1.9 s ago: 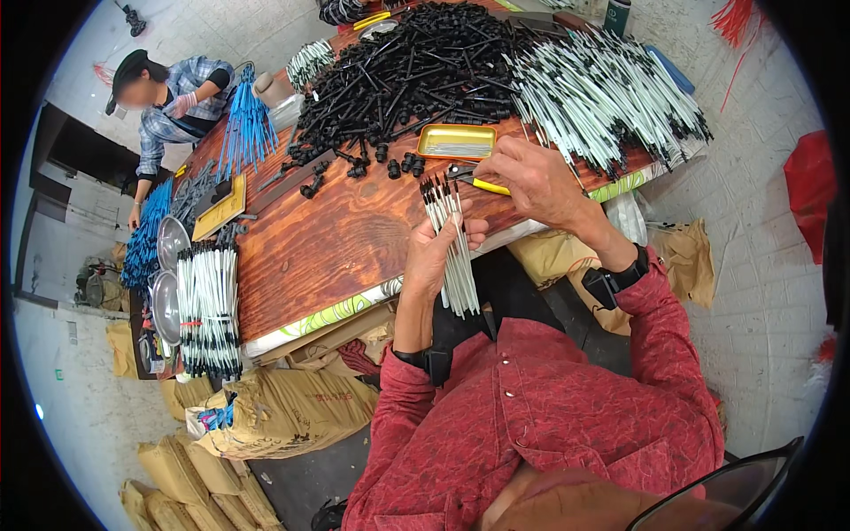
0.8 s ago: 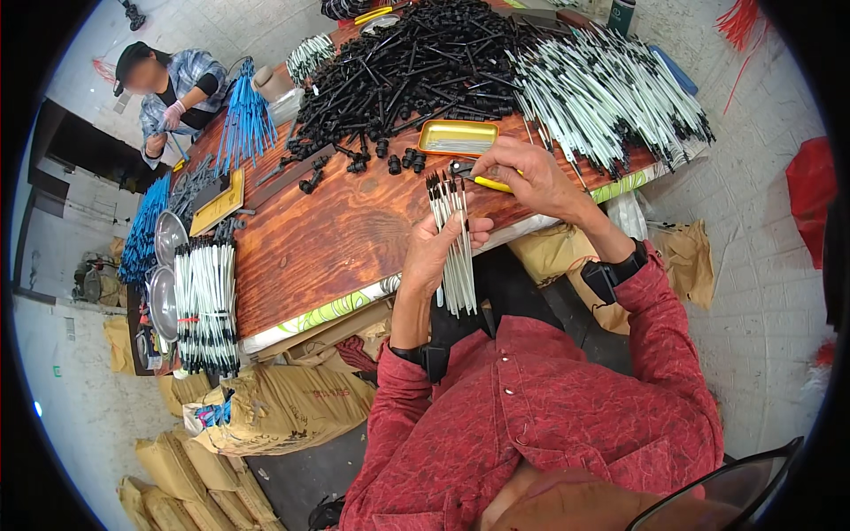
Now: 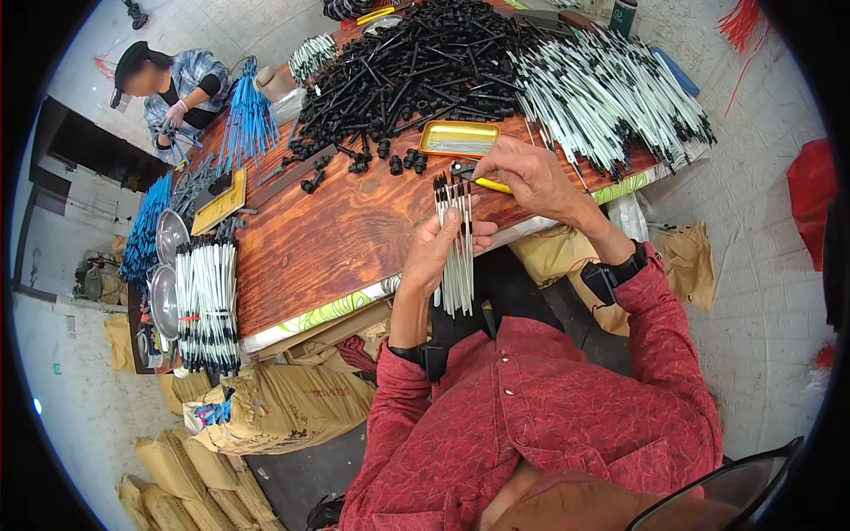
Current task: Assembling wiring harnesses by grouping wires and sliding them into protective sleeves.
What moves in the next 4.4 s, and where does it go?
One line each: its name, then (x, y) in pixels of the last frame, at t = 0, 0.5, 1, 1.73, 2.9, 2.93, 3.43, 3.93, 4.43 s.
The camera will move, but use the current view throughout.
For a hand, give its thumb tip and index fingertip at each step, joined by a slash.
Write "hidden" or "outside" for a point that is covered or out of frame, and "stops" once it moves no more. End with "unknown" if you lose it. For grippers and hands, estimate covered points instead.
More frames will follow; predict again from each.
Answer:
bundle of white rods with black tips: (456, 243) (455, 243) (457, 243) (484, 268) (440, 252) (442, 253) (442, 250) (433, 265) (432, 280)
thin metal wire: (466, 181) (463, 183) (457, 186) (454, 211) (418, 219) (416, 218) (431, 226) hidden hidden
left hand: (457, 210)/(476, 200) (454, 206)/(474, 200) (456, 207)/(477, 201) (478, 257)/(494, 266) (451, 238)/(464, 238) (450, 239)/(462, 239) (453, 242)/(470, 242) (431, 262)/(442, 270) (431, 279)/(440, 286)
right hand: (505, 171)/(486, 171) (506, 177)/(485, 175) (485, 180)/(475, 177) (496, 221)/(477, 216) (453, 204)/(441, 193) (447, 207)/(435, 197) (459, 137)/(461, 133) (451, 273)/(421, 246) (454, 316)/(436, 265)

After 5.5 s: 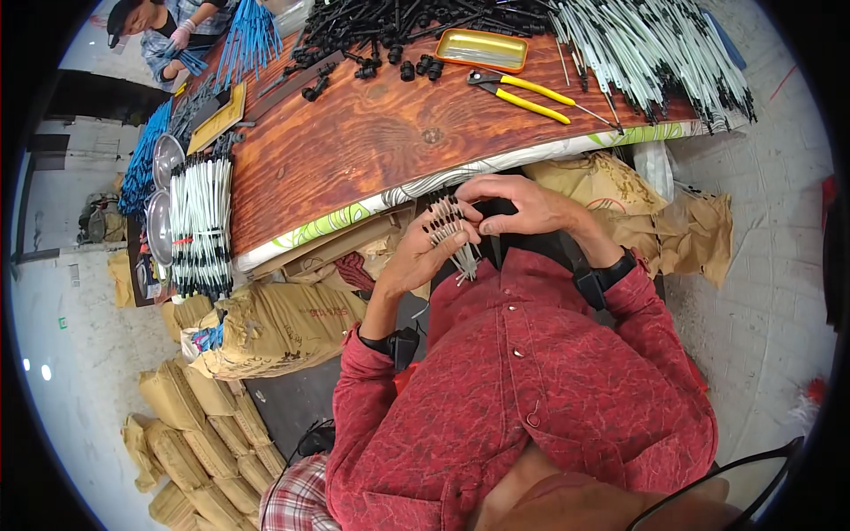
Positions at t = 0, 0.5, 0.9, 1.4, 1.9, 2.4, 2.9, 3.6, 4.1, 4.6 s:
bundle of white rods with black tips: (452, 236) (449, 236) (444, 238) (442, 240) (443, 242) (427, 248) (425, 248) (441, 261) (434, 258) (435, 255)
thin metal wire: hidden hidden hidden hidden hidden (439, 231) (437, 233) (451, 262) (442, 255) (443, 251)
left hand: (470, 236)/(478, 230) (465, 240)/(469, 238) (461, 241)/(466, 244) (456, 240)/(465, 245) (454, 234)/(464, 237) (446, 245)/(457, 250) (443, 244)/(456, 245) (454, 262)/(470, 258) (450, 259)/(464, 253) (451, 256)/(463, 250)
right hand: (487, 230)/(459, 196) (467, 204)/(426, 194) (458, 216)/(424, 202) (440, 216)/(423, 209) (435, 218)/(419, 216) (439, 195)/(416, 224) (454, 146)/(437, 145) (499, 37)/(509, 37) (489, 152)/(465, 148) (473, 234)/(447, 231)

